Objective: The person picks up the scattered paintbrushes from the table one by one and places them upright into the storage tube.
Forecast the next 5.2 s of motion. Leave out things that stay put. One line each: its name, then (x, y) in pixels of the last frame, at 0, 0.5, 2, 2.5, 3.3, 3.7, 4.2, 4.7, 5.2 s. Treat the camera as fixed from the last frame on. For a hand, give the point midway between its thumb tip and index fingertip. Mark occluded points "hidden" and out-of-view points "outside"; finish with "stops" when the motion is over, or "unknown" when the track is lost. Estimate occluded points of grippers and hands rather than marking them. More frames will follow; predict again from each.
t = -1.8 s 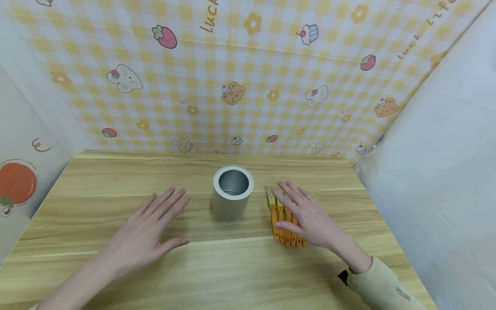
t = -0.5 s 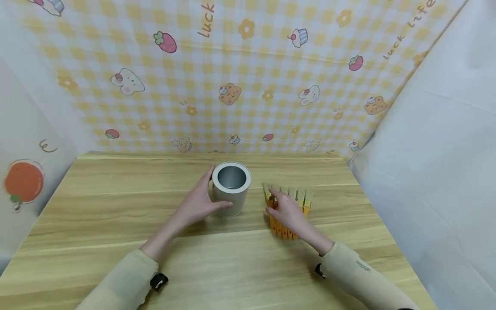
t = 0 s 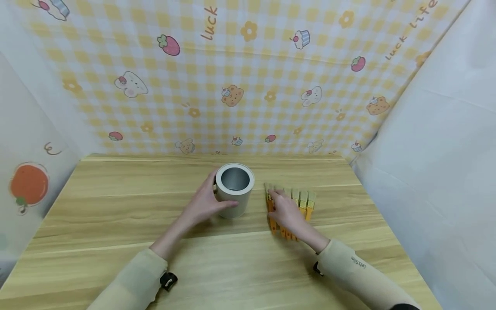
white cylindrical storage tube: (234, 191) (233, 190) (234, 210) stops
orange-handled paintbrush: (271, 208) (270, 206) (242, 173) (238, 191) (229, 202) stops
orange-handled paintbrush: (281, 224) (281, 224) (281, 224) (281, 224) (281, 224) (281, 224) (278, 207) (277, 205) (280, 182)
left hand: (228, 186) (229, 186) (228, 205) (227, 207) (226, 205) stops
right hand: (266, 203) (266, 199) (240, 170) (237, 180) (274, 189) (276, 201) (274, 204) (275, 204) (278, 181)

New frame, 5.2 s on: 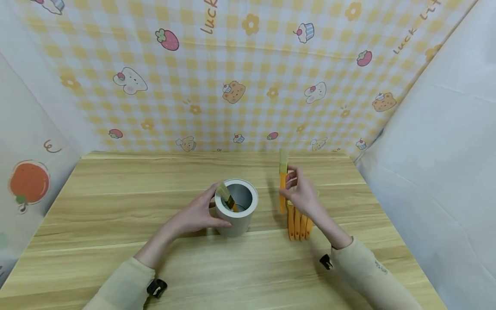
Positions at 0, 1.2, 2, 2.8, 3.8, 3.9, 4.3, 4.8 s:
orange-handled paintbrush: (283, 182) (244, 177) (235, 193) stops
orange-handled paintbrush: (291, 215) (291, 215) (291, 215) (291, 215) (290, 213) (289, 212) (288, 211) (289, 202)
right hand: (281, 180) (242, 173) (255, 176) (290, 191) (288, 205) (288, 206) (286, 207) (288, 198)

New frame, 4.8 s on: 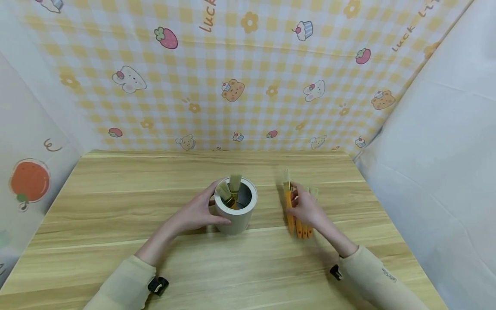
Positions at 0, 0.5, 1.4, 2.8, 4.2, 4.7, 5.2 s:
orange-handled paintbrush: (288, 200) (291, 165) (257, 170) (245, 194) stops
orange-handled paintbrush: (299, 226) (299, 226) (299, 226) (299, 226) (297, 211) (297, 208) (295, 181)
right hand: (288, 197) (289, 165) (255, 169) (295, 188) (295, 204) (296, 201) (295, 178)

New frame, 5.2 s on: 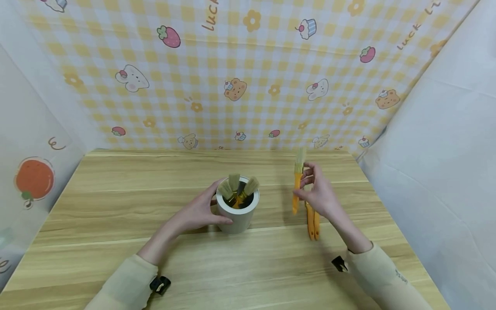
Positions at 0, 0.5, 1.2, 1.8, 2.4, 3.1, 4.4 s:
orange-handled paintbrush: (298, 181) (276, 161) (250, 181) (243, 190) stops
orange-handled paintbrush: (310, 214) (310, 214) (310, 214) (310, 214) (310, 214) (310, 214) (309, 202)
right hand: (297, 178) (274, 163) (249, 177) (258, 169) (294, 173) (310, 199) (309, 200)

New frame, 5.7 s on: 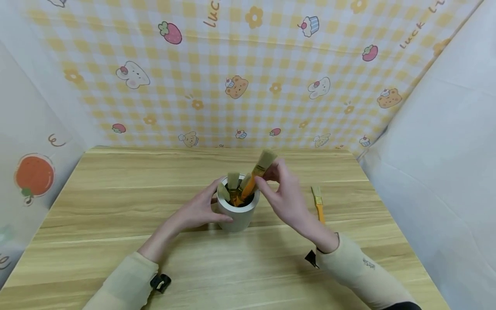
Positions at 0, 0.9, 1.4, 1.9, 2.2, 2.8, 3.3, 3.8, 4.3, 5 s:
orange-handled paintbrush: (256, 176) (246, 189) hidden hidden hidden hidden hidden hidden hidden hidden
orange-handled paintbrush: (320, 209) (320, 209) (320, 209) (320, 209) (320, 209) (320, 210) (319, 211) (316, 197) (298, 161) (250, 173)
right hand: (255, 172) (254, 183) (283, 174) (315, 184) (323, 193) (321, 207) (319, 209) (314, 195) (295, 160) (251, 169)

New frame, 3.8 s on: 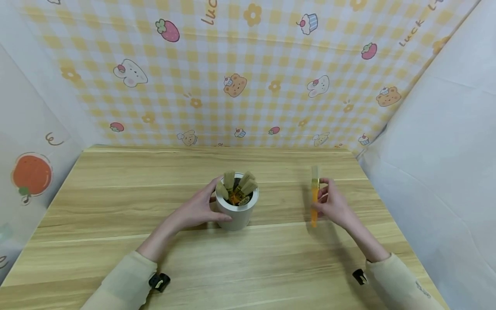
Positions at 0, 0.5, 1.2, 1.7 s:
orange-handled paintbrush: (315, 195) (296, 159) (248, 172) (240, 187)
right hand: (313, 193) (294, 159) (250, 168) (248, 172)

